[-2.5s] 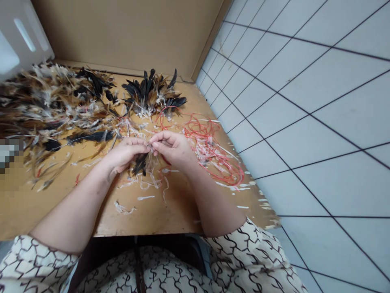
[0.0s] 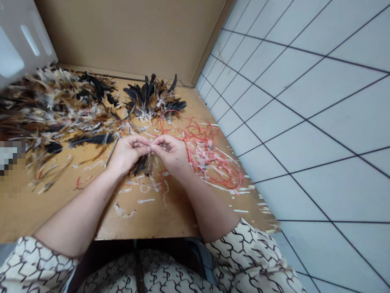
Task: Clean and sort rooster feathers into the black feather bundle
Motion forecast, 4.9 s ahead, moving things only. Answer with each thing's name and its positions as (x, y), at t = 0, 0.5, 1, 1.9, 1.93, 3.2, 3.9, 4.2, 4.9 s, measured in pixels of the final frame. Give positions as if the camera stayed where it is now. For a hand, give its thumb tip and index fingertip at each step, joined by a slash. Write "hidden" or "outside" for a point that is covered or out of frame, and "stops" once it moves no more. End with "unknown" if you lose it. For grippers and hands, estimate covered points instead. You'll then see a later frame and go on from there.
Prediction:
small black and brown feather tuft: (143, 163) (146, 164) (138, 154) (139, 155) (139, 155) (147, 161) (144, 167) stops
left hand: (158, 149)/(150, 144) (159, 150)/(153, 150) (149, 140)/(143, 139) (148, 144)/(143, 138) (148, 144)/(143, 139) (152, 144)/(148, 146) (151, 150)/(148, 151) (152, 146)/(151, 142) (147, 147)/(147, 151)
right hand: (149, 145)/(153, 147) (151, 144)/(149, 149) (155, 140)/(157, 134) (148, 146)/(149, 155) (148, 146)/(149, 155) (150, 141)/(152, 146) (144, 153)/(146, 151) stops

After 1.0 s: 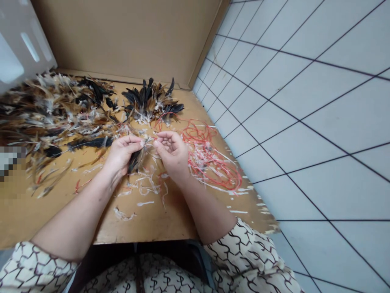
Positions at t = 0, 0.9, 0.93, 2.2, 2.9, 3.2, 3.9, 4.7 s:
small black and brown feather tuft: (136, 157) (138, 157) (138, 157) (145, 164) (143, 170) (143, 171) (141, 170) (145, 168)
left hand: (148, 143)/(142, 142) (146, 146)/(142, 141) (146, 146)/(142, 142) (151, 146)/(146, 149) (149, 153)/(147, 154) (150, 148)/(149, 144) (146, 150)/(145, 153) (151, 153)/(145, 154)
right hand: (153, 142)/(155, 136) (146, 149)/(148, 158) (147, 148)/(148, 158) (148, 144)/(150, 148) (142, 155)/(144, 154) (142, 155)/(146, 155) (143, 156)/(147, 154) (148, 155)/(153, 152)

